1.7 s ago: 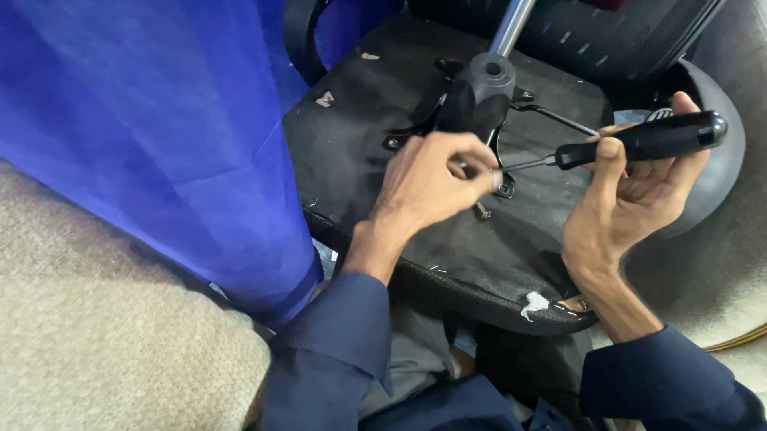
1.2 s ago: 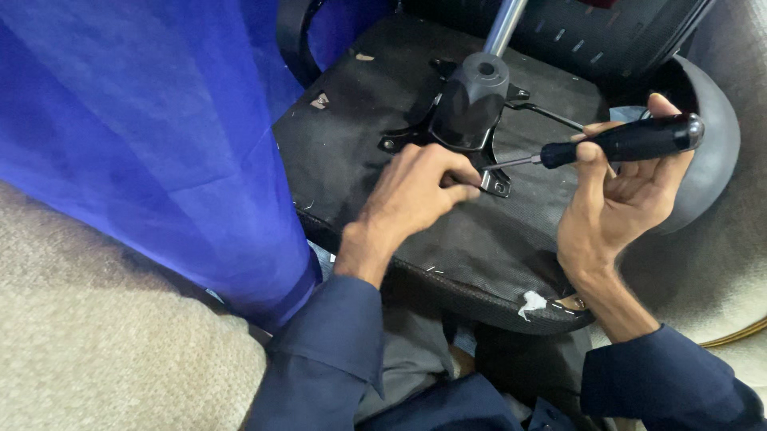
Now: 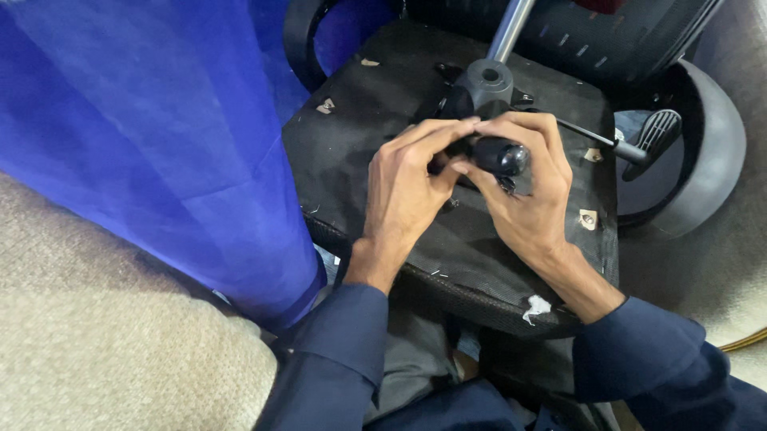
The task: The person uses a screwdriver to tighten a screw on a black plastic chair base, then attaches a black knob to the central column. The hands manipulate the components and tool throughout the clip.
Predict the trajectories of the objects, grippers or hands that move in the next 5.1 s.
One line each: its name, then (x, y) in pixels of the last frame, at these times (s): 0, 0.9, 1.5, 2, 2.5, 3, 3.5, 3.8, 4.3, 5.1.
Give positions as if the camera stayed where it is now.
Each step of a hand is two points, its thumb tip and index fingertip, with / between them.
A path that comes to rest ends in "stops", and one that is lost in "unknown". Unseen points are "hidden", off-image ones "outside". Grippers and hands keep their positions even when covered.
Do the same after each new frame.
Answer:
black-handled screwdriver: (489, 154) (488, 146) (489, 145) (479, 147) (477, 159) (488, 151) (481, 135) (485, 138) (476, 143) (475, 129)
left hand: (470, 163)/(477, 114) (487, 157)/(477, 120) (478, 157)/(477, 117) (461, 153)/(460, 119) (461, 164)/(455, 131) (471, 159)/(461, 132) (478, 152)/(479, 115) (479, 153)/(475, 118) (472, 152)/(460, 122) (470, 150)/(462, 117)
right hand: (462, 166)/(488, 127) (476, 162)/(510, 110) (482, 157)/(516, 104) (463, 172)/(493, 112) (456, 173)/(484, 113) (472, 168)/(497, 118) (481, 156)/(509, 106) (479, 153)/(510, 106) (469, 155)/(502, 110) (478, 152)/(518, 98)

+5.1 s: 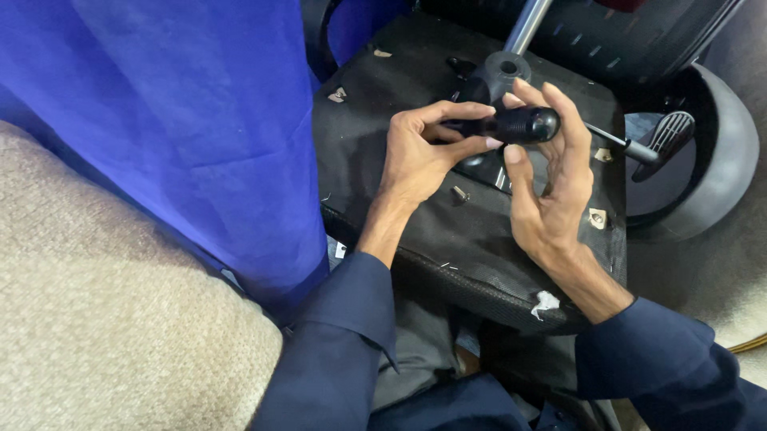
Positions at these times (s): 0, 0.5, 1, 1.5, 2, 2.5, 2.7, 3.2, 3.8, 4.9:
black-handled screwdriver: (501, 125) (498, 123) (499, 113) (491, 102) (479, 100) (444, 104) (459, 77) (443, 87) (422, 93) (419, 70)
left hand: (492, 146)/(487, 112) (489, 143)/(485, 111) (485, 136)/(479, 99) (478, 132)/(469, 99) (470, 119)/(460, 98) (450, 115)/(432, 117) (456, 116)/(444, 82) (452, 112)/(433, 103) (451, 104)/(419, 116) (429, 92)/(417, 75)
right hand: (504, 147)/(553, 93) (495, 139)/(528, 91) (491, 126)/(525, 82) (481, 121)/(503, 78) (453, 117)/(477, 79) (431, 124)/(452, 93) (447, 99)/(476, 58) (432, 107)/(459, 70) (409, 118)/(431, 79) (423, 103)/(434, 59)

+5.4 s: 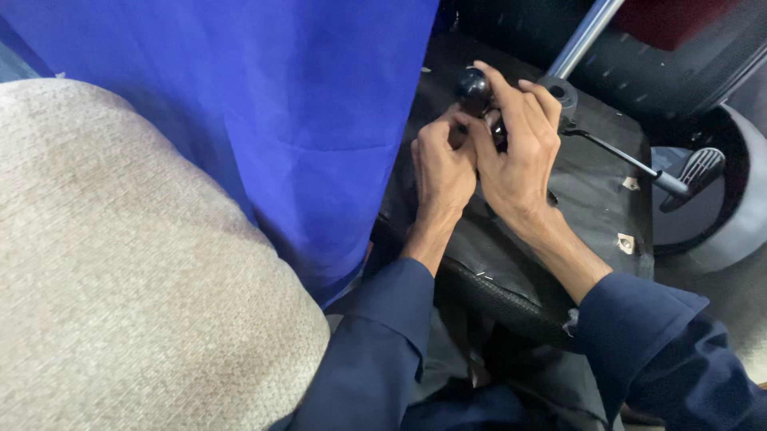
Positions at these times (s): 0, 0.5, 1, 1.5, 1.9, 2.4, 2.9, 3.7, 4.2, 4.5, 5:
black-handled screwdriver: (472, 93) (462, 97) (462, 98) (469, 91) (461, 97) (460, 109) (469, 100) (471, 92) (464, 103) stops
left hand: (483, 121)/(477, 105) (475, 116)/(461, 102) (457, 123)/(440, 114) (483, 115)/(470, 103) (473, 120)/(465, 106) (459, 117)/(451, 104) (466, 116)/(463, 106) (486, 112)/(473, 102) (482, 117)/(469, 104) (476, 115)/(481, 101) (481, 116)/(475, 109)
right hand: (475, 121)/(484, 74) (460, 115)/(474, 74) (446, 128)/(463, 69) (462, 110)/(477, 60) (456, 117)/(471, 73) (452, 124)/(468, 76) (447, 132)/(476, 69) (464, 107)/(479, 57) (461, 120)/(478, 76) (463, 133)/(482, 81) (470, 116)/(481, 75)

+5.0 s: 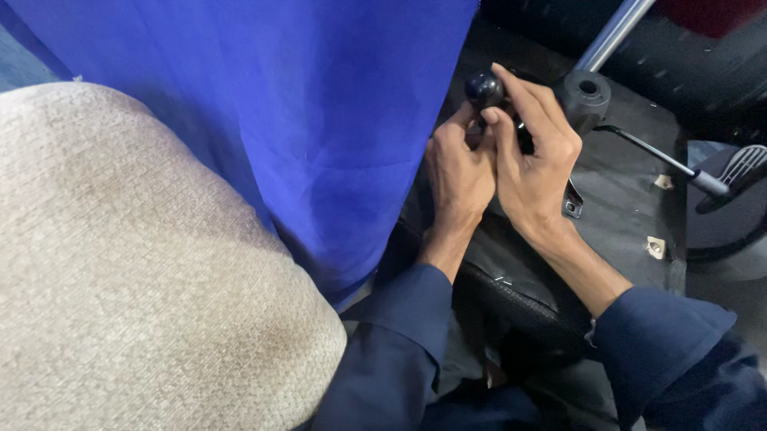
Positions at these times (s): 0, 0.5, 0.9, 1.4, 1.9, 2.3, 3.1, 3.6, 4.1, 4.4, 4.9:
black-handled screwdriver: (483, 93) (491, 88) (483, 92) (494, 92) (497, 85) (488, 98) (482, 97) (478, 96) (484, 102) (482, 117) (486, 105)
left hand: (499, 113)/(493, 105) (502, 119)/(489, 106) (504, 109)/(495, 99) (505, 119)/(494, 105) (508, 116)/(493, 96) (499, 111)/(487, 107) (500, 112)/(481, 107) (501, 117)/(493, 93) (509, 116)/(500, 102) (511, 124)/(493, 126) (508, 118)/(499, 118)
right hand: (487, 114)/(500, 71) (495, 105)/(505, 63) (483, 107)/(498, 65) (484, 109)/(506, 67) (494, 104)/(512, 57) (478, 118)/(500, 66) (486, 114)/(494, 71) (484, 114)/(495, 79) (477, 117)/(498, 77) (459, 152)/(488, 91) (482, 128)/(498, 76)

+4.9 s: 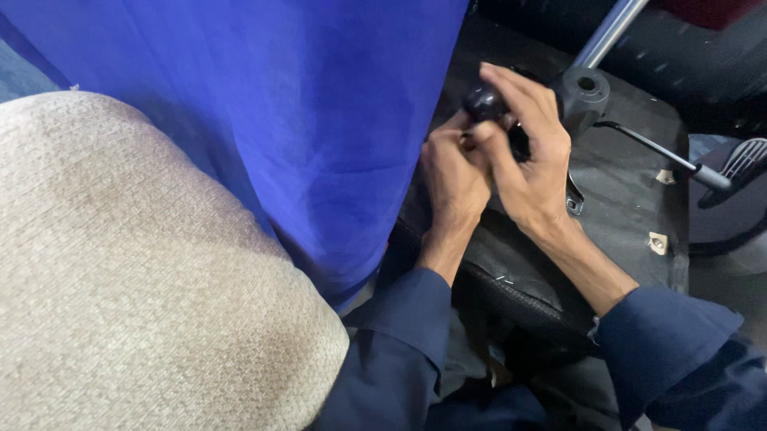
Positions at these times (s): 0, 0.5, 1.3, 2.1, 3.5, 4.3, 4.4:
black-handled screwdriver: (481, 105) (483, 103) (473, 120) (478, 113) (466, 110) (468, 92) (466, 97)
left hand: (503, 117)/(495, 117) (495, 123)/(489, 104) (485, 128)/(474, 129) (493, 126)/(479, 127) (479, 129)/(472, 119) (495, 121)/(489, 107) (487, 113)/(463, 101)
right hand: (477, 128)/(491, 76) (488, 123)/(499, 72) (461, 134)/(479, 85) (460, 124)/(482, 77) (457, 149)/(461, 84) (476, 115)/(473, 57) (472, 120)/(460, 68)

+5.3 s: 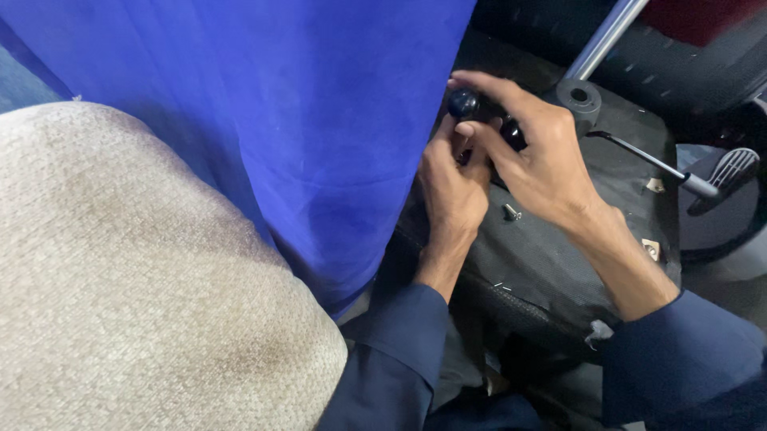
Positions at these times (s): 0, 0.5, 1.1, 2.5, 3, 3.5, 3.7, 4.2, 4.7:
black-handled screwdriver: (464, 107) (475, 104) (473, 122) (482, 115) (475, 113) (474, 114) (476, 94) (469, 99) (473, 101)
left hand: (488, 133)/(480, 113) (490, 137)/(467, 105) (473, 140)/(452, 117) (458, 123)/(478, 116) (482, 132)/(456, 112) (482, 133)/(466, 115) (494, 131)/(470, 104) stops
right hand: (464, 134)/(461, 80) (474, 128)/(473, 71) (461, 161)/(467, 100) (466, 161)/(477, 93) (466, 157)/(474, 90) (460, 153)/(467, 87) (479, 118)/(484, 57) (479, 125)/(485, 61) (477, 125)/(478, 68)

